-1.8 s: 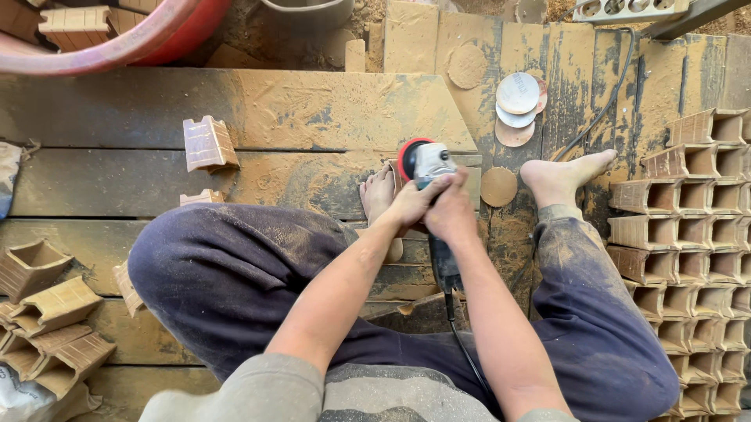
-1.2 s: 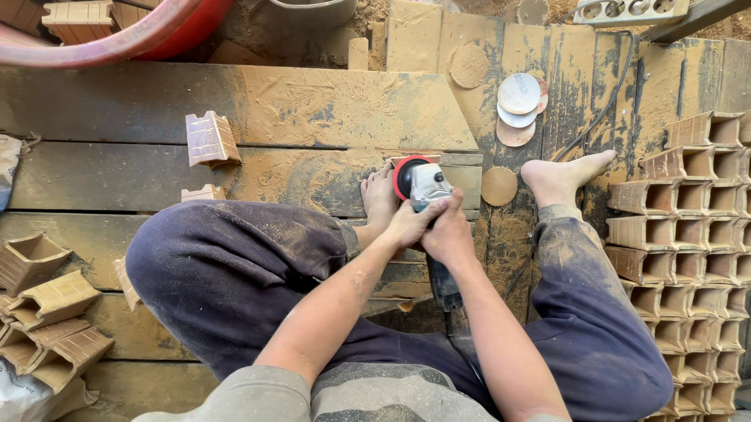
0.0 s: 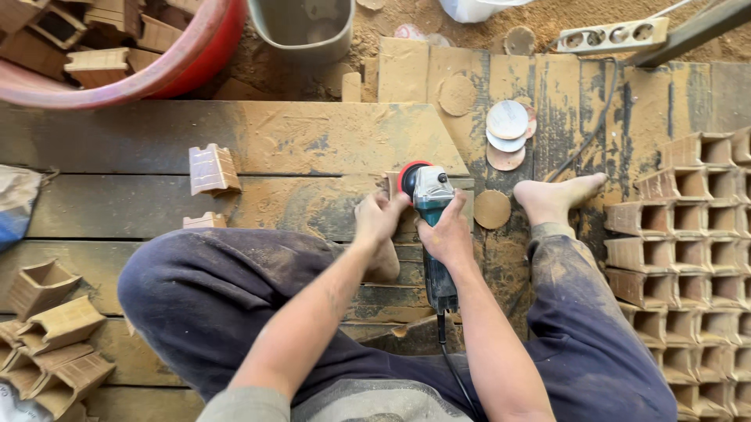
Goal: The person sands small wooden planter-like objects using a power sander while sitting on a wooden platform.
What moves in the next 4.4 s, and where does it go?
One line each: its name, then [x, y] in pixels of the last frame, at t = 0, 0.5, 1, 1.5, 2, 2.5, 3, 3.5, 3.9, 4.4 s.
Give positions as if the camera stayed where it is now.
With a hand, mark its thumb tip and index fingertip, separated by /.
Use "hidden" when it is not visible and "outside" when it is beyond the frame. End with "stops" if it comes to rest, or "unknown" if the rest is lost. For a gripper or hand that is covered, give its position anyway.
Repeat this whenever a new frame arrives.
teal power sander with red disc: [434, 213] [435, 207] [439, 215] [427, 214] [417, 227] [415, 226] [486, 240] [436, 219] [446, 210] [436, 211]
small ribbed wooden planter: [399, 186] [396, 190] [396, 190] [396, 190] [396, 190] [396, 190] [416, 186] [390, 194] [397, 194] [397, 194]
left hand: [412, 198]/[392, 204] [453, 197]/[426, 207] [455, 206]/[428, 215] [455, 207]/[434, 216] [449, 218]/[431, 224] [447, 216]/[428, 221] [406, 206]/[415, 169] [400, 199]/[387, 204] [465, 199]/[432, 213] [463, 203]/[437, 217]
right hand: [417, 218]/[454, 192] [428, 222]/[459, 196] [429, 229]/[462, 204] [422, 232]/[452, 203] [410, 245]/[438, 216] [406, 245]/[436, 215] [472, 238]/[518, 228] [419, 224]/[455, 198] [438, 223]/[472, 201] [433, 231]/[460, 204]

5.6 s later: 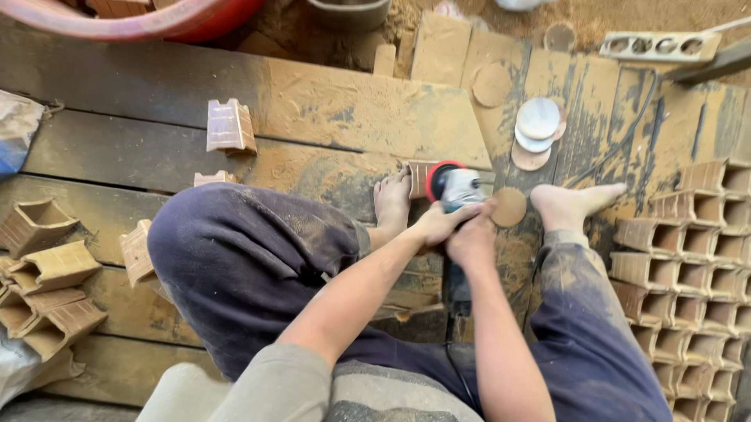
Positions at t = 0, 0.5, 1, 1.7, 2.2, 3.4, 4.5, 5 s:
teal power sander with red disc: [459, 209] [446, 198] [513, 226] [444, 190] [459, 200] [588, 272] [656, 310] [555, 245]
small ribbed wooden planter: [421, 179] [421, 179] [438, 170] [264, 144] stops
small ribbed wooden planter: [647, 236] [647, 236] [647, 236] [647, 236] [647, 236] [647, 236] [492, 161] [409, 167]
left hand: [491, 206]/[471, 212] [481, 189]/[458, 198] [421, 193]/[430, 157] [479, 181]/[444, 186] [490, 198]/[462, 208] [414, 120]/[415, 86] [486, 175]/[478, 159] [401, 171]/[391, 145]
right hand: [453, 227]/[491, 202] [435, 210]/[471, 185] [497, 226]/[541, 219] [431, 209]/[467, 179] [442, 216]/[480, 192] [571, 259]/[627, 273] [641, 288]/[687, 314] [535, 244]/[598, 244]

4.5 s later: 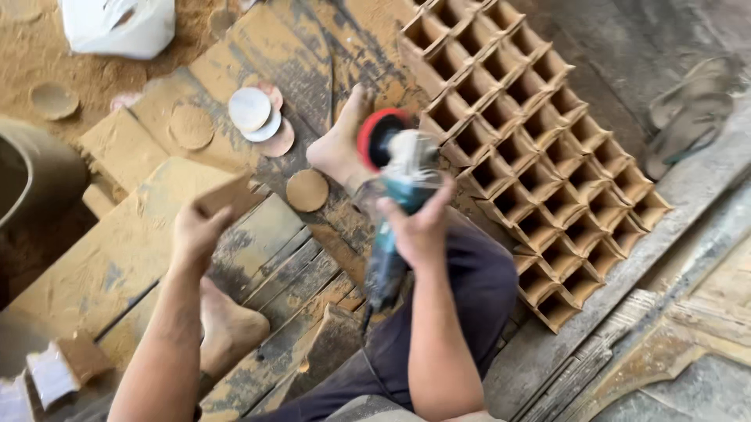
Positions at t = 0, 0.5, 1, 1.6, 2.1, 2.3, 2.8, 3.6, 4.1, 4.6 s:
teal power sander with red disc: [406, 197] [301, 226] [229, 258] [220, 246] [235, 247] [222, 250] [215, 255] [236, 255] [230, 275] [217, 286]
small ribbed wooden planter: [229, 197] [213, 248] [201, 254] [209, 253] stops
left hand: [236, 211]/[224, 204] [204, 261]/[179, 250] [199, 269]/[185, 268] [167, 264]/[219, 260] [199, 258]/[240, 259] [184, 254]/[227, 252] [189, 251]/[228, 251] [232, 243]/[258, 246] [226, 260]/[246, 262] [220, 264]/[237, 267]
right hand: [370, 198]/[435, 170] [286, 242]/[327, 190] [219, 274]/[229, 219] [244, 242]/[245, 215] [254, 252]/[243, 205] [244, 258]/[242, 215] [231, 265]/[231, 222] [240, 273]/[247, 229] [247, 291]/[241, 244] [230, 305]/[223, 257]

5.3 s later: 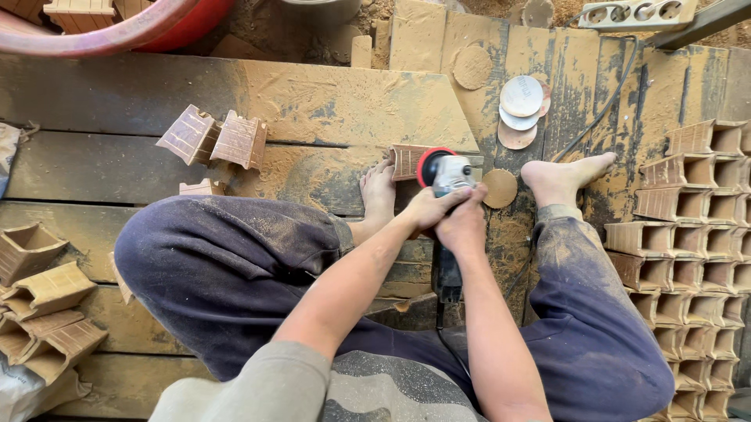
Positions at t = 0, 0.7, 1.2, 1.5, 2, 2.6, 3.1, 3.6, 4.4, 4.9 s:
teal power sander with red disc: [449, 197] [439, 185] [493, 195] [493, 213] [460, 195] [446, 184] [456, 187] [452, 193] [450, 203] [440, 204]
small ribbed wooden planter: [410, 163] [410, 163] [428, 162] [416, 178] [403, 166] [411, 165] stops
left hand: [477, 192]/[463, 202] [461, 175]/[454, 186] [425, 189]/[424, 151] [417, 179]/[417, 157] [394, 163]/[381, 152] [466, 171]/[452, 190] [492, 184]/[461, 194] [484, 187]/[455, 198] [474, 201]/[462, 211] [469, 193]/[445, 204]
right hand: [441, 214]/[474, 189] [428, 204]/[462, 175] [482, 199]/[525, 188] [477, 212]/[521, 204] [448, 209]/[485, 181] [445, 204]/[475, 176] [450, 206]/[485, 179] [440, 211]/[476, 183] [443, 219]/[476, 195] [437, 223]/[467, 195]

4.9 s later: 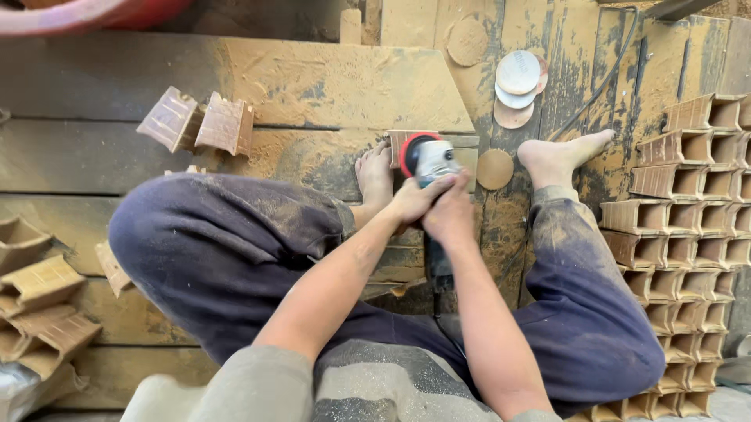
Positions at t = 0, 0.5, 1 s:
teal power sander with red disc: [434, 185] [419, 183] [413, 160]
left hand: [464, 172]/[440, 185] [450, 176]/[445, 184] [445, 153]/[434, 164]
right hand: [432, 205]/[462, 175] [418, 201]/[445, 172] [413, 178]/[440, 145]

